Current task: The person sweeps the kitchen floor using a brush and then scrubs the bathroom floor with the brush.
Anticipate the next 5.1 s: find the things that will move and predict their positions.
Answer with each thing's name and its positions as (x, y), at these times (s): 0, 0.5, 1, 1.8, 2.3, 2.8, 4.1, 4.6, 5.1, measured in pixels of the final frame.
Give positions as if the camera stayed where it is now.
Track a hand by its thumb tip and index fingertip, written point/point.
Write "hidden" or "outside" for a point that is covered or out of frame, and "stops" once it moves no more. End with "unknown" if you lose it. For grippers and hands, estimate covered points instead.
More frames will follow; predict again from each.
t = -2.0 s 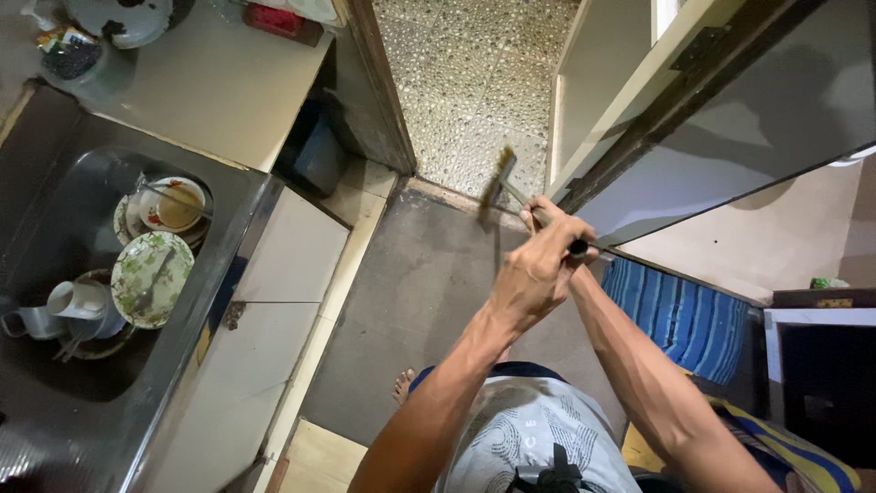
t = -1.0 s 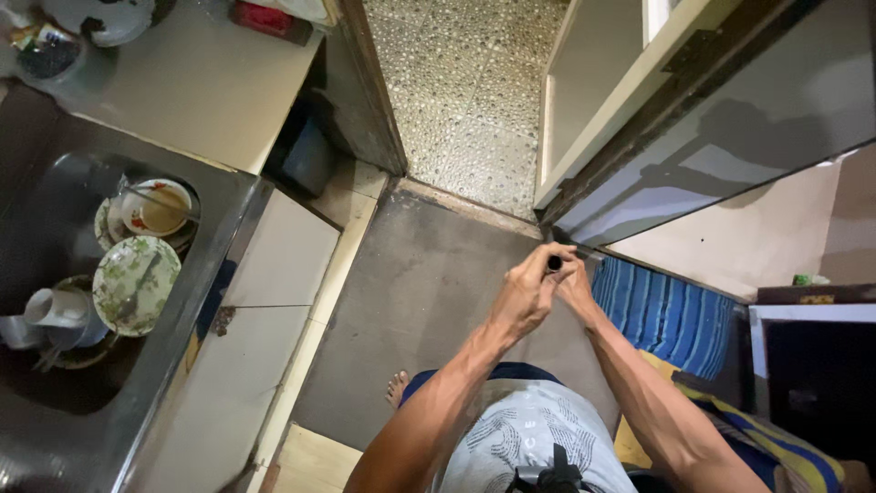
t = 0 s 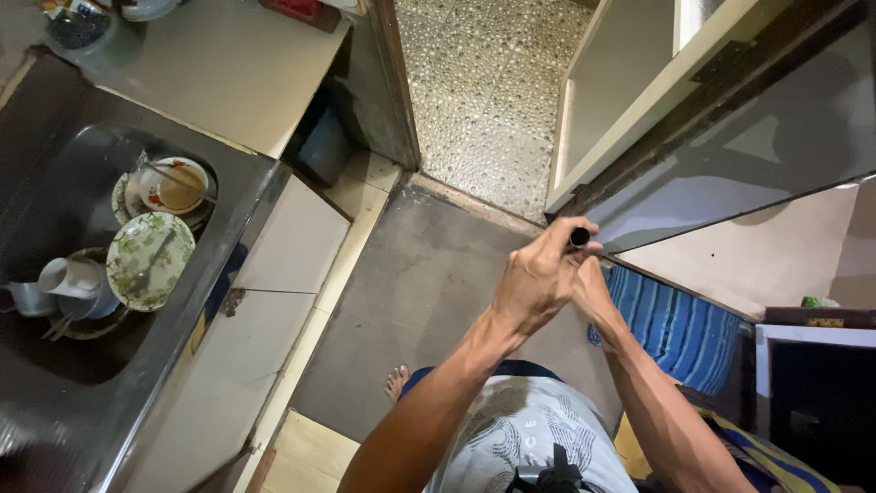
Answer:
long-handled scrub brush: (580, 260) (575, 272) (582, 272) (565, 267) (565, 260) (549, 291) (524, 475) (548, 379) (560, 292)
left hand: (583, 245)/(588, 226) (579, 265)/(578, 246) (579, 234)/(581, 222) (575, 240)/(571, 229) (658, 290)/(651, 273) (665, 270)/(652, 248) (524, 462)/(513, 447) (556, 352)/(535, 347) (573, 283)/(541, 281)
right hand: (553, 259)/(556, 253) (547, 268)/(552, 265) (582, 268)/(583, 265) (556, 276)/(557, 266) (572, 260)/(571, 255) (564, 264)/(554, 265) (537, 441)/(544, 450) (586, 389)/(589, 382) (611, 233)/(609, 230)

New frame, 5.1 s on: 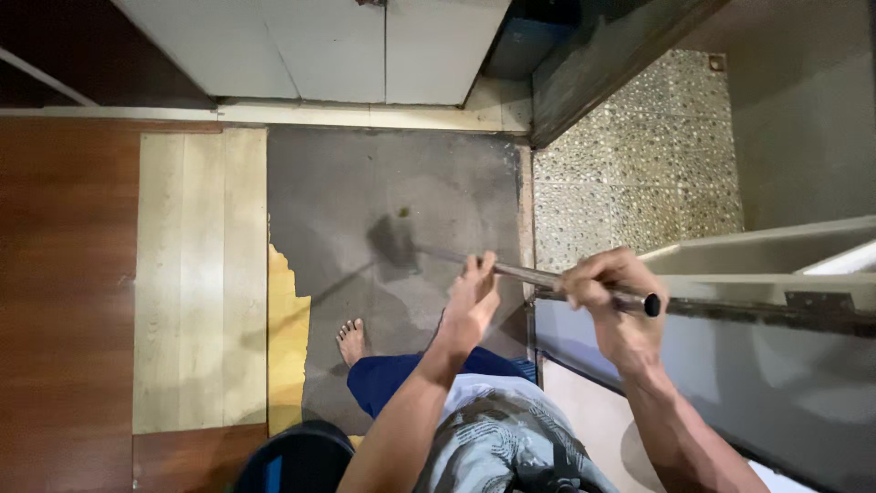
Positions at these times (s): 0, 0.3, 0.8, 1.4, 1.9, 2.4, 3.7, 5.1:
long-handled scrub brush: (493, 267) (385, 282) (464, 282) (481, 280) (487, 278) (548, 262) (535, 212) (510, 159)
left hand: (494, 288)/(489, 255) (393, 289)/(381, 271) (480, 297)/(481, 291) (485, 310)/(474, 278) (493, 296)/(490, 269) (547, 278)/(552, 259) (549, 246)/(556, 231) (528, 190)/(524, 191)
right hand: (587, 280)/(584, 281) (470, 274)/(464, 293) (482, 305)/(487, 314) (567, 298)/(569, 319) (543, 295)/(541, 316) (656, 285)/(637, 300) (564, 210)/(563, 230) (583, 172)/(589, 159)

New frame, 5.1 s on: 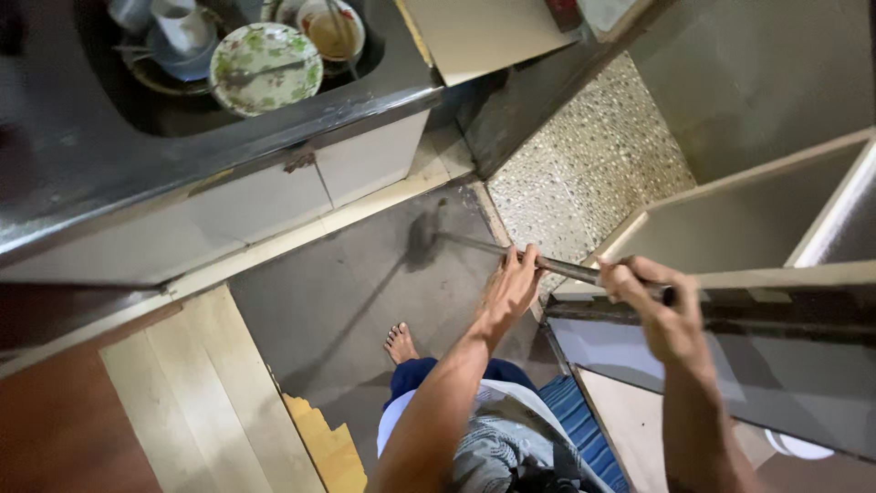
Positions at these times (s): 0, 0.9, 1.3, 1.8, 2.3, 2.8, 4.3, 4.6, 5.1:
long-handled scrub brush: (523, 257) (446, 256) (600, 207) (580, 204) (634, 198) (637, 209) (614, 211) (664, 202) (731, 209)
left hand: (542, 267)/(535, 265) (454, 268)/(452, 257) (584, 230)/(589, 226) (557, 242)/(561, 211) (620, 206)/(618, 205) (616, 233)/(618, 212) (600, 227)/(591, 212) (639, 222)/(636, 204) (698, 228)/(702, 220)
right hand: (629, 290)/(624, 267) (523, 263)/(521, 278) (660, 217)/(657, 235) (706, 193)/(691, 213) (710, 212)/(704, 230) (770, 198)/(752, 211) (727, 215)/(715, 232) (771, 213)/(753, 234) outside/(864, 238)

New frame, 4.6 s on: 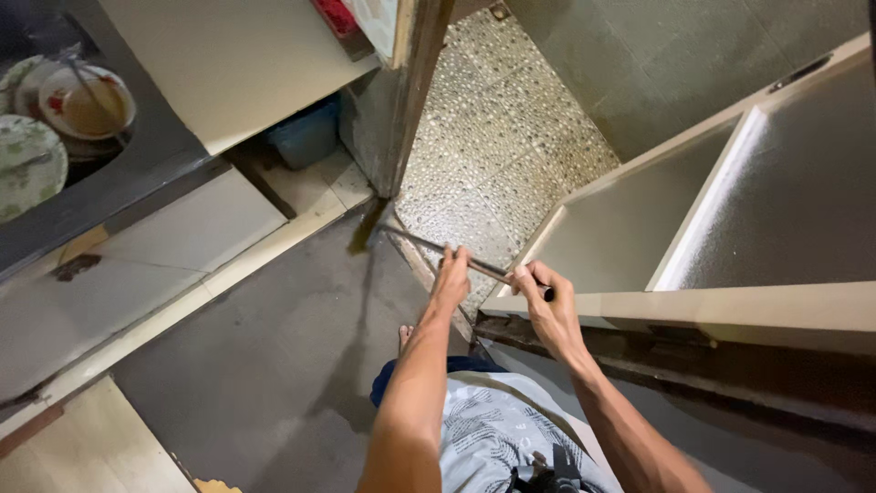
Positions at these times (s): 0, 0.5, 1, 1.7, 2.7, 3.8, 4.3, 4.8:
long-handled scrub brush: (452, 255) (486, 267) (397, 315) (348, 355) (285, 490) outside outside outside
left hand: (463, 267)/(457, 247) (488, 280)/(494, 268) (409, 307)/(415, 317) (368, 333)/(385, 346) (308, 462)/(333, 442) outside (389, 471)/(377, 459) outside
right hand: (519, 269)/(516, 293) (596, 273)/(598, 298) (450, 297)/(462, 318) (416, 327)/(416, 336) outside outside outside outside

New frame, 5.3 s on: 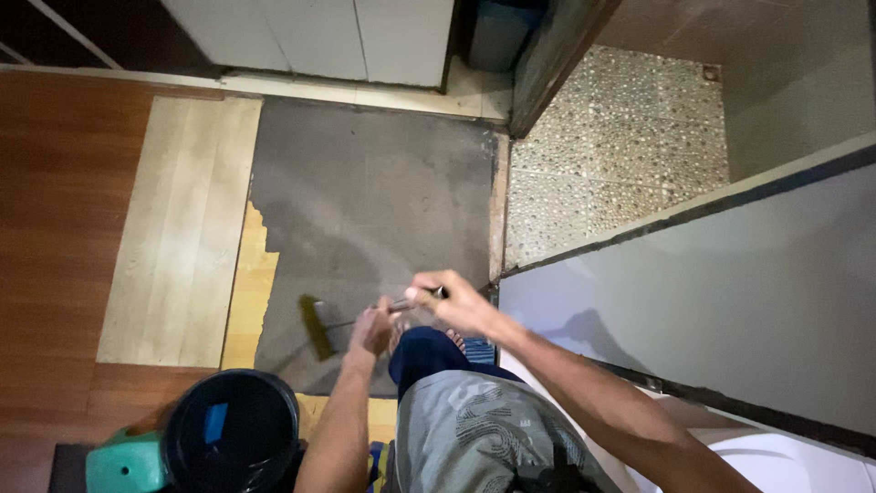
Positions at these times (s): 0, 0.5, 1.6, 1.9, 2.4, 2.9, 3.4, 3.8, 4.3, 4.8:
long-handled scrub brush: (376, 314) (490, 283) (509, 263) (521, 228) (407, 230) (422, 244) (515, 236) (385, 231) (389, 225) (471, 216)
left hand: (393, 311)/(389, 311) (510, 285)/(504, 280) (527, 265)/(530, 260) (539, 240)/(528, 230) (417, 234)/(417, 234) (436, 275)/(436, 256) (530, 256)/(533, 247) (396, 256)/(396, 243) (405, 253)/(408, 239) (481, 242)/(483, 242)
right hand: (409, 294)/(419, 305) (497, 304)/(501, 301) (551, 252)/(541, 242) (547, 247)/(537, 235) (489, 221)/(481, 217) (444, 241)/(441, 242) (544, 229)/(542, 230) (445, 231)/(441, 231) (413, 217)/(416, 225) (423, 212)/(426, 213)

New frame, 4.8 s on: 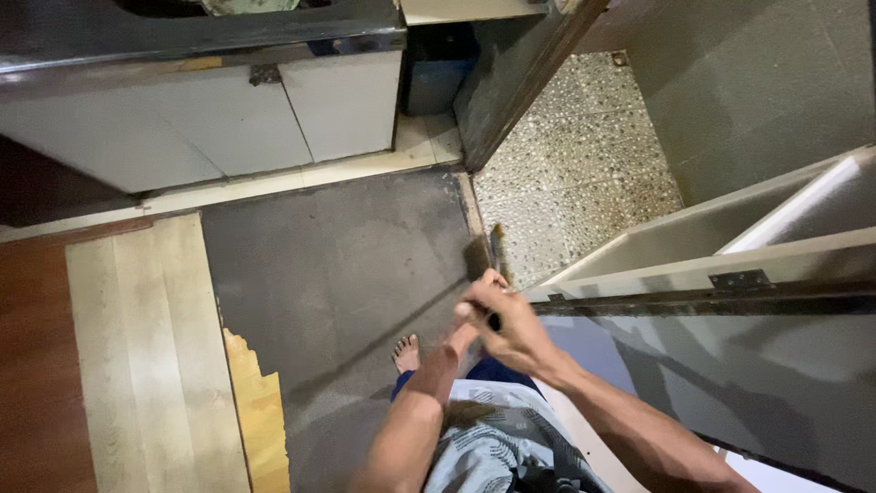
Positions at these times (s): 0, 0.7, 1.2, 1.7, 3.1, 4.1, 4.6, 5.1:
long-handled scrub brush: (493, 281) (320, 306) (436, 280) (535, 237) (529, 151) (374, 159) (471, 97) (320, 143)
left hand: (500, 291)/(502, 290) (336, 316)/(332, 298) (461, 291)/(456, 283) (538, 243)/(534, 237) (537, 187)/(540, 179) (387, 185)/(399, 181) (490, 145)/(493, 134) (332, 174)/(333, 163)
right hand: (458, 313)/(459, 311) (380, 294)/(377, 298) (444, 287)/(447, 287) (529, 260)/(531, 257) (514, 136)/(515, 141) (398, 120)/(404, 144) (457, 74)/(479, 92) (371, 120)/(365, 127)

